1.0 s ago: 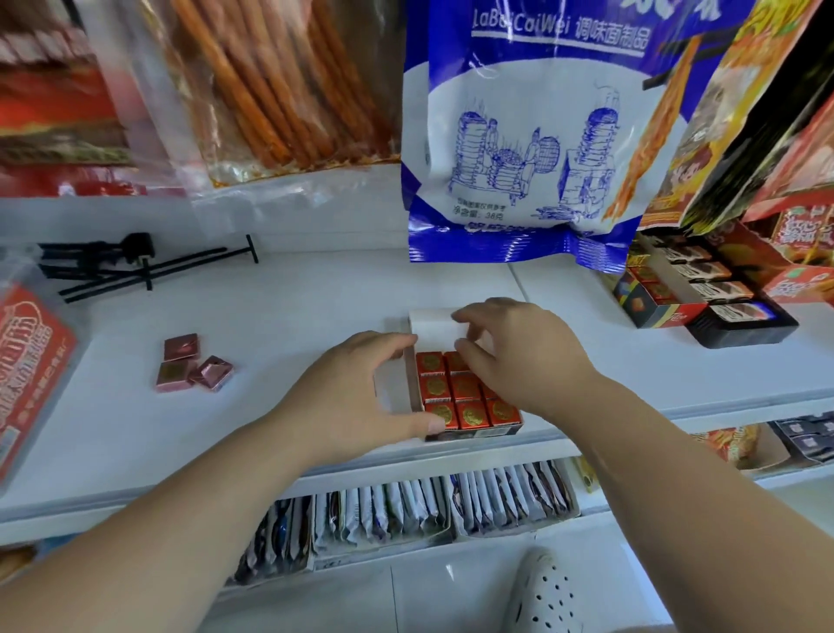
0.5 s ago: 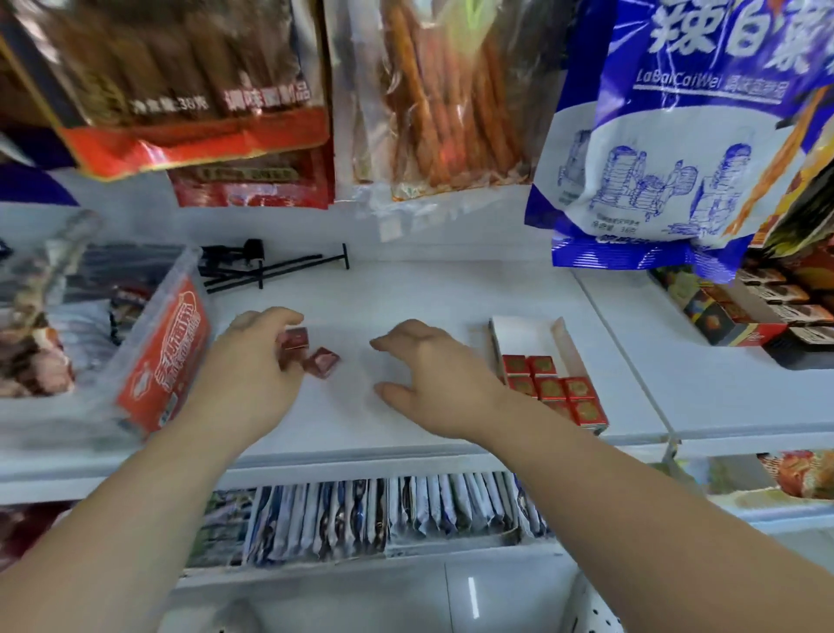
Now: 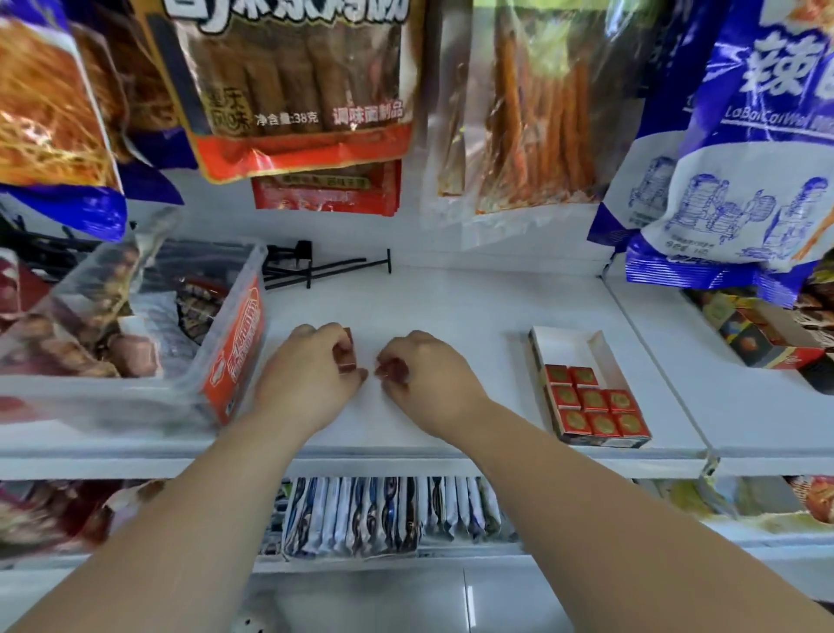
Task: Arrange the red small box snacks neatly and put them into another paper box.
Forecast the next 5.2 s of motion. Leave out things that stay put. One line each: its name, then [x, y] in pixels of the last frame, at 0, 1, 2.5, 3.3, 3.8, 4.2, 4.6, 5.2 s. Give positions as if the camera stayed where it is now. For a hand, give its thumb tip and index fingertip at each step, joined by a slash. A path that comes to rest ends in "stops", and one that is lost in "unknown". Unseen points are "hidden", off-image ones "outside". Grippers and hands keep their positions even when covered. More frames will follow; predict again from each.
small red snack box: [345, 360] [422, 423] [431, 423] [466, 393] [597, 381] [654, 384] [641, 375] [625, 396]
small red snack box: [388, 371] [456, 423] [458, 420] [479, 390] [592, 382] [634, 378] [628, 367] [610, 388]
left hand: [366, 369]/[351, 346] [418, 438]/[437, 405] [429, 447]/[423, 416] [466, 420]/[465, 393] [578, 408]/[576, 383] [622, 398]/[614, 368] [602, 431]/[550, 339] [581, 451]/[555, 350]
right hand: [388, 381]/[379, 360] [460, 448]/[451, 387] [448, 452]/[451, 386] [477, 412]/[473, 379] [589, 406]/[589, 385] [632, 399]/[640, 386] [623, 389]/[630, 377] [609, 408]/[616, 393]

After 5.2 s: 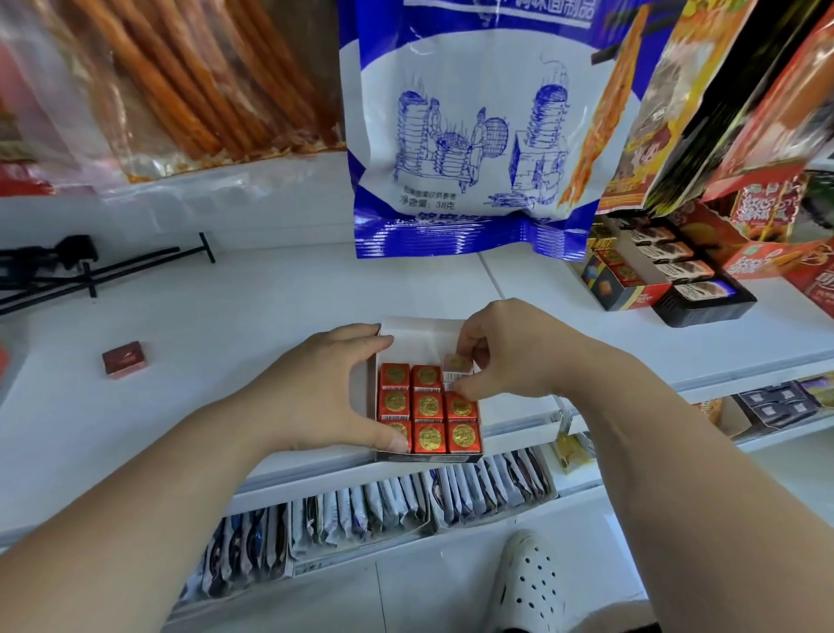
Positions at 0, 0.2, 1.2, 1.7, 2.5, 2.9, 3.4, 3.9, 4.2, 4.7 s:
open paper box of red snacks: [427, 390] [427, 391] [427, 387] [427, 387] [427, 387] [427, 387] [432, 381] [435, 381] [451, 377] [542, 327]
small red snack box: [124, 359] [124, 359] [124, 359] [128, 365] [325, 376] [448, 319] [453, 341] stops
left hand: [410, 451]/[398, 329] [409, 449]/[397, 330] [350, 389]/[332, 312] [129, 380]/[132, 348] [311, 350]/[331, 383] [396, 386]/[386, 329] [415, 461]/[395, 335] [419, 455]/[396, 334] [443, 446]/[410, 337] [540, 380]/[513, 324]
right hand: [454, 388]/[464, 368] [451, 381]/[460, 368] [399, 344]/[415, 302] [294, 386]/[309, 355] [318, 411]/[324, 359] [439, 331]/[450, 314] [450, 335]/[449, 326] [467, 327]/[451, 311] [498, 336]/[491, 317] [598, 326]/[590, 315]

